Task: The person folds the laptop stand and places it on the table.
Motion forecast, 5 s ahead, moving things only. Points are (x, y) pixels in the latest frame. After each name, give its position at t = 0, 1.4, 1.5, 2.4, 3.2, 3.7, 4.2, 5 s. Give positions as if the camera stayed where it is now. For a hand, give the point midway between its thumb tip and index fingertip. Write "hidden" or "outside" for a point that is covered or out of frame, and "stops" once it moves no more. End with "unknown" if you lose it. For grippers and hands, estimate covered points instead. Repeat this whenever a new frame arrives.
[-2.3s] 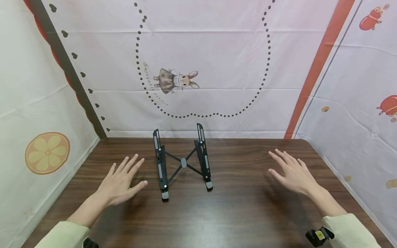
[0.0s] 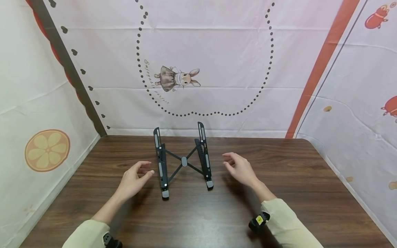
black folding laptop stand: (184, 161) (184, 161) (184, 161) (185, 161) (193, 160) (198, 160) (203, 160) (208, 160)
left hand: (148, 168) (156, 170) (157, 170) (159, 170) (167, 167) (172, 166) (177, 165) (181, 165)
right hand: (221, 160) (205, 160) (205, 161) (206, 162) (214, 164) (219, 165) (224, 165) (228, 165)

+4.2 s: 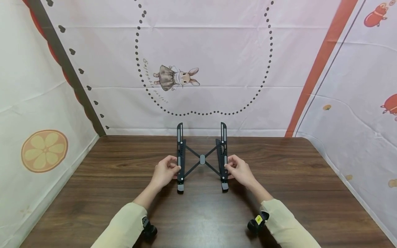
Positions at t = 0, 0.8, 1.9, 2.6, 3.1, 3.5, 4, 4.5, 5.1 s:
left hand: (176, 165) (181, 165) (181, 164) (182, 164) (184, 164) (185, 164) (187, 164) (189, 164) (191, 164)
right hand: (223, 164) (228, 164) (227, 165) (226, 165) (224, 165) (222, 165) (220, 165) (218, 166) (215, 166)

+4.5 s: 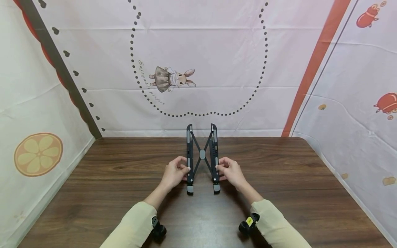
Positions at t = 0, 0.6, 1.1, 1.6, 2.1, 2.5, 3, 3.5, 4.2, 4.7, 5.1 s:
left hand: (186, 166) (188, 165) (190, 165) (193, 166) (194, 166) (196, 166) (197, 166) (198, 166) (198, 166) (197, 167) (198, 174)
right hand: (215, 167) (212, 166) (210, 166) (209, 167) stops

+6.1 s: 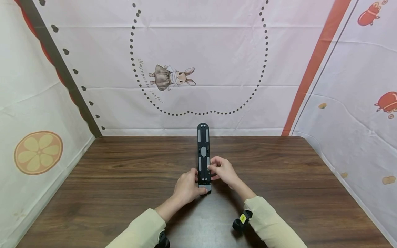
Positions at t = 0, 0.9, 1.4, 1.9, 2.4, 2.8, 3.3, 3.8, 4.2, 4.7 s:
left hand: (201, 184) (198, 182) (202, 183) (200, 183) (197, 181) (193, 181) (188, 178) (185, 176) (182, 174) (182, 173)
right hand: (206, 166) (207, 167) (207, 167) (207, 167) (206, 167) (204, 168) (204, 167) (213, 156) (221, 143) (225, 137)

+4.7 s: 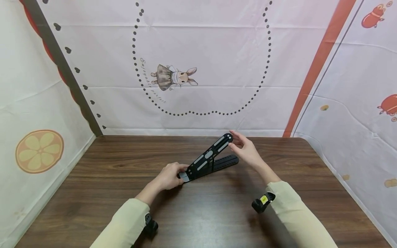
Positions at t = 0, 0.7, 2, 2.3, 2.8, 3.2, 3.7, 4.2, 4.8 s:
black folding laptop stand: (208, 157) (208, 157) (206, 157) (205, 156) (204, 155) (202, 155) stops
left hand: (183, 174) (182, 175) (176, 170) (175, 168) (174, 166) (173, 164) (172, 160) (171, 158) (180, 159)
right hand: (227, 138) (227, 139) (225, 142) (225, 142) (224, 144) (223, 144) (220, 145) stops

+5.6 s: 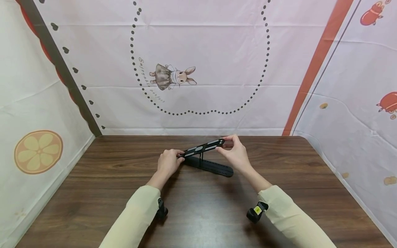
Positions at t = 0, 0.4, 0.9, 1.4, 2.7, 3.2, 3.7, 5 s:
right hand: (218, 144) (218, 143) (220, 150) (223, 162) (225, 176) (224, 181) (222, 185) (215, 191)

